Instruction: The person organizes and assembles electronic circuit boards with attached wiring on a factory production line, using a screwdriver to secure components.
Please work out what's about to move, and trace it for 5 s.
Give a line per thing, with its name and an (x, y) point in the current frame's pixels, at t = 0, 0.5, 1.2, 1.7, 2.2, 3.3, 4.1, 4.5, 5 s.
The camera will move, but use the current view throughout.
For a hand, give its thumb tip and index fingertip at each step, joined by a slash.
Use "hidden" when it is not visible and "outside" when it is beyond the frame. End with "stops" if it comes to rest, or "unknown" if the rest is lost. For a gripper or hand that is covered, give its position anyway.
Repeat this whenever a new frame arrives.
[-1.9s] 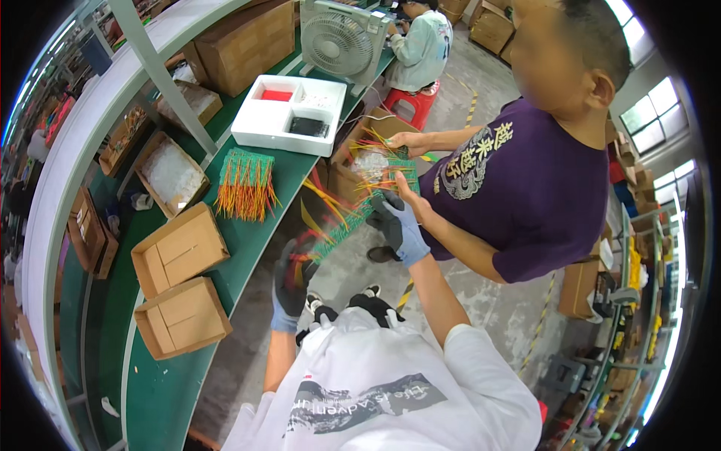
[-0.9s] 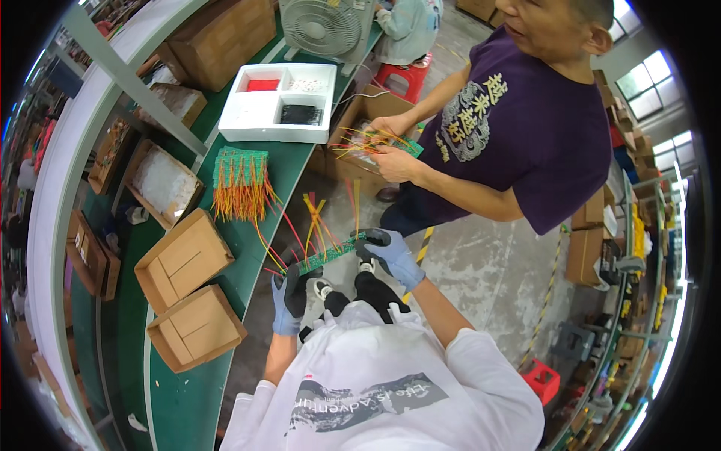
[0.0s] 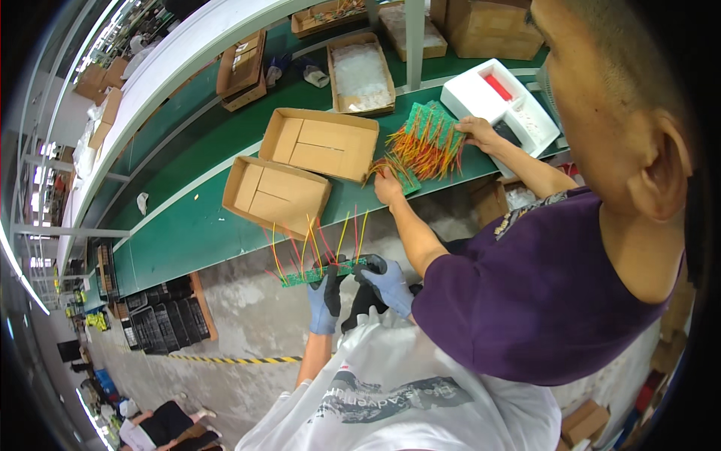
narrow green circuit board strip with wires: (324, 272) (308, 239) (321, 225) (327, 216) (318, 209) (294, 207) (280, 198) stops
shallow cardboard tray: (276, 196) (276, 196) (276, 196) (276, 196) (276, 196) (276, 196) (238, 175) (233, 171) (233, 171)
left hand: (330, 267)/(330, 257) (311, 236)/(313, 228) (323, 224)/(327, 220) (333, 212)/(337, 210) (324, 209)/(328, 206) (294, 206)/(305, 205) (251, 231)/(246, 219) (275, 203)/(283, 197) (278, 194)/(290, 196)
right hand: (361, 272)/(358, 260) (344, 249)/(347, 237) (345, 243)/(359, 235) (360, 224)/(364, 213) (342, 221)/(349, 215) (320, 217)/(327, 214) (308, 210)/(311, 203) (305, 210)/(307, 203) (303, 213)/(310, 206)

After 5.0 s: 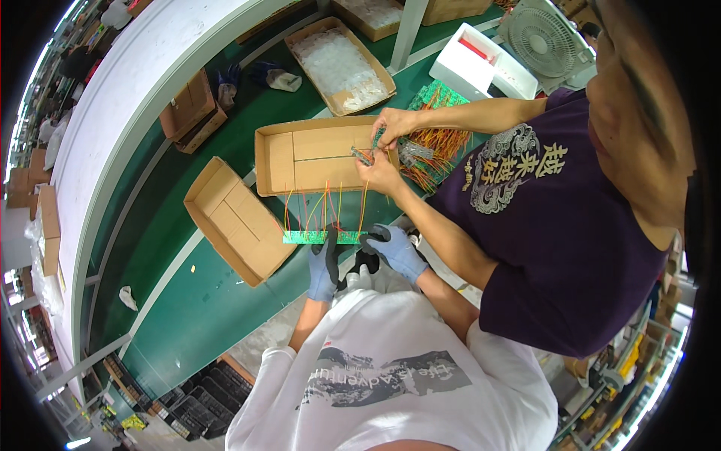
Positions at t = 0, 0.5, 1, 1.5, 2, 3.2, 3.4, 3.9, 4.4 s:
narrow green circuit board strip with wires: (324, 237) (314, 222) (300, 204) (289, 168) (304, 179) (321, 178) (313, 183) hidden hidden
shallow cardboard tray: (322, 154) (322, 154) (322, 154) (322, 154) (322, 154) (322, 154) (322, 154) (316, 162) (314, 178)
left hand: (332, 231)/(338, 227) (323, 219)/(323, 212) (305, 201)/(303, 196) (309, 173)/(310, 177) (297, 195)/(301, 193) (308, 184)/(308, 177) (309, 186)/(304, 182) (288, 180)/(276, 169) (328, 187)/(319, 186)
right hand: (367, 240)/(365, 229) (357, 220)/(361, 206) (331, 192)/(334, 189) (334, 170)/(342, 162) (336, 155)/(344, 145) (326, 182)/(326, 175) (318, 186)/(324, 178) (355, 182)/(360, 173) (375, 214)/(375, 209)

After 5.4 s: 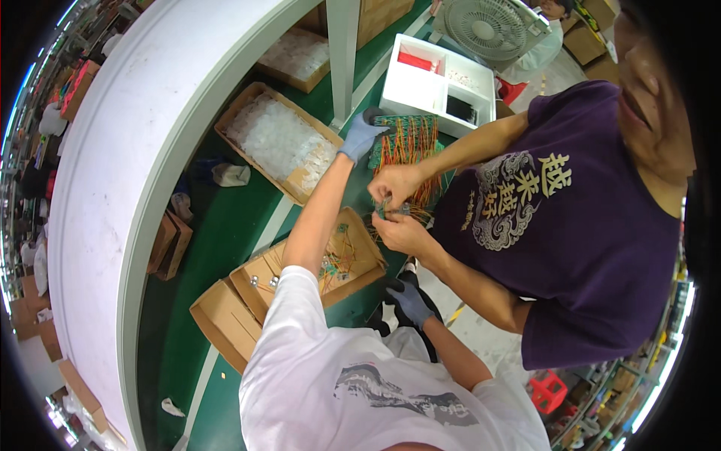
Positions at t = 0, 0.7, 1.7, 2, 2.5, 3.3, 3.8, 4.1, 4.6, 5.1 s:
green circuit board panel with wires: (403, 129) (270, 330) (318, 303) (326, 306) (329, 288) (324, 275) (333, 244) (330, 251) (328, 255) (322, 263)
green half panel of circuit boards with wires: hidden hidden (303, 329) (290, 328) (290, 341) stops
left hand: (395, 130)/(390, 116) (256, 353)/(239, 340) (307, 335)/(292, 328) (296, 322)/(268, 323) (314, 293)/(303, 284) (323, 283)/(316, 270) (289, 266)/(271, 262) (326, 255)/(319, 244) (318, 254)/(313, 249) (315, 275)/(306, 257)
right hand: (389, 291)/(385, 285) (312, 323)/(300, 303) (318, 307)/(313, 299) (331, 306)/(328, 297) (325, 287)/(329, 283) (326, 273)/(325, 263) (334, 256)/(332, 237) (336, 265)/(316, 232) (328, 255)/(333, 249) (323, 267)/(320, 253)

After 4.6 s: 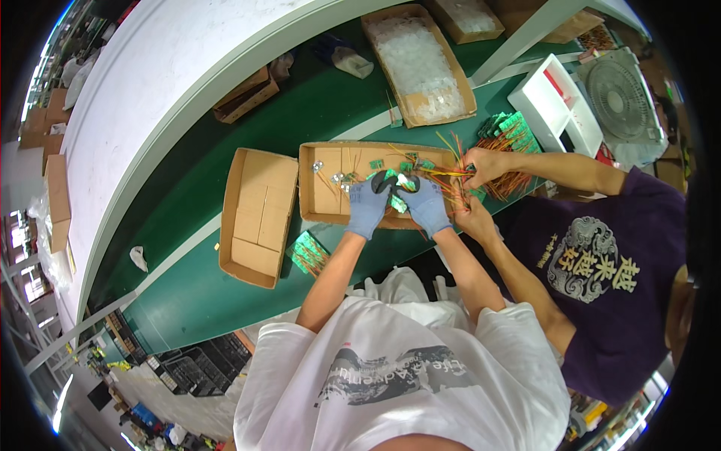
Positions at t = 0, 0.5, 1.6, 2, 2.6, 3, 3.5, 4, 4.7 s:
green circuit board panel with wires: (397, 192) (390, 197) (393, 189) (389, 192) (391, 181) (391, 178) (395, 180) hidden hidden
left hand: (391, 186)/(387, 178) (377, 204)/(378, 182) (388, 195)/(387, 184) (383, 197)/(382, 189) (386, 186)/(380, 174) (386, 184)/(379, 178) (381, 182)/(376, 178) (340, 194)/(327, 182) (309, 260)/(287, 267)
right hand: (397, 193)/(404, 189) (391, 201)/(393, 187) (398, 198)/(400, 188) (397, 200)/(401, 186) (397, 188)/(401, 181) (397, 183)/(402, 178) (392, 181)/(406, 177) (440, 173)/(443, 166) (326, 251)/(331, 235)

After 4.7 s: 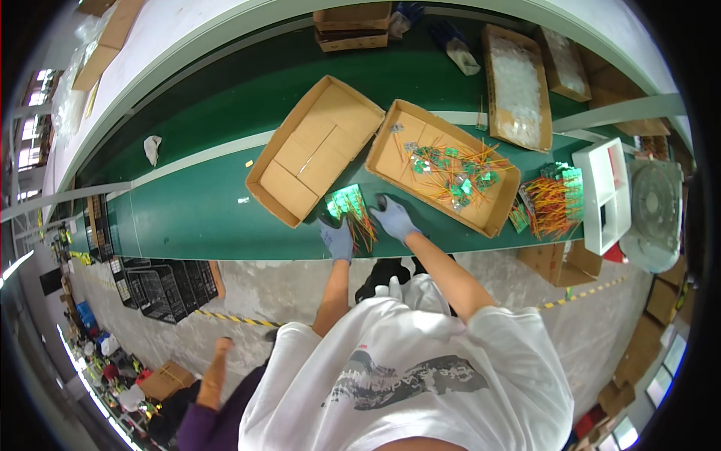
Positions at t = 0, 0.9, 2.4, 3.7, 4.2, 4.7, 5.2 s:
green half panel of circuit boards with wires: (346, 203) (453, 198) (423, 205) (481, 187) (481, 187) (476, 178) (472, 187)
left hand: (345, 215)/(318, 214) (442, 213)/(434, 188) (415, 211)/(411, 190) (477, 194)/(472, 181) (477, 192)/(473, 180) (471, 185)/(469, 173) (466, 186)/(460, 175)
right hand: (372, 212)/(380, 199) (456, 204)/(462, 195) (429, 215)/(431, 197) (480, 200)/(482, 179) (481, 194)/(480, 191) (485, 188)/(483, 177) (479, 185)/(483, 180)

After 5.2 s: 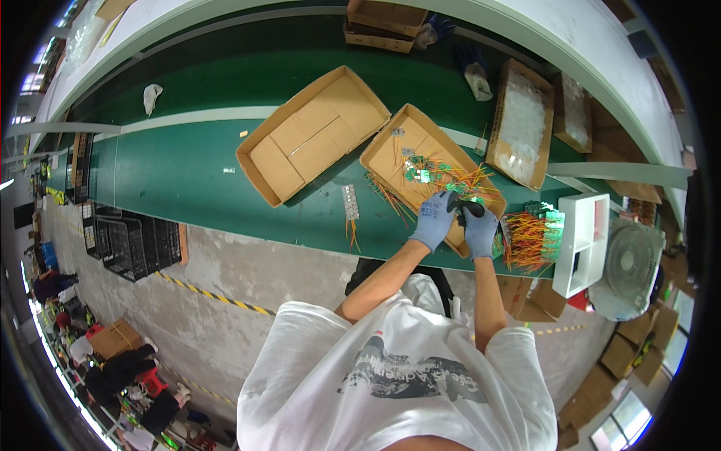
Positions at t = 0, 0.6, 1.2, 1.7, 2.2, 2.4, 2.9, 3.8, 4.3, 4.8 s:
short silver circuit board strip with wires: (350, 202) (350, 202) (350, 202) (350, 202) (350, 202) (350, 202) (350, 202) (395, 215) (440, 204) (450, 209)
short green circuit board strip with wires: (374, 180) (379, 186) (409, 212) (465, 207) (466, 210) (464, 214) hidden hidden hidden hidden
left hand: (455, 204)/(452, 192) (377, 177)/(366, 170) (402, 214)/(404, 200) (471, 213)/(468, 199) (467, 211)/(466, 194) (464, 217)/(464, 209) (463, 203)/(452, 182) (387, 228)/(393, 213) (443, 212)/(442, 199) (451, 219)/(453, 209)
right hand: (467, 206)/(472, 203) (448, 235)/(452, 231) (427, 221)/(429, 215) (472, 219)/(472, 216) (477, 219)/(473, 212) (476, 220)/(477, 214) (485, 211)/(495, 201) (412, 221)/(412, 202) (468, 212)/(477, 201) (465, 220)/(469, 208)

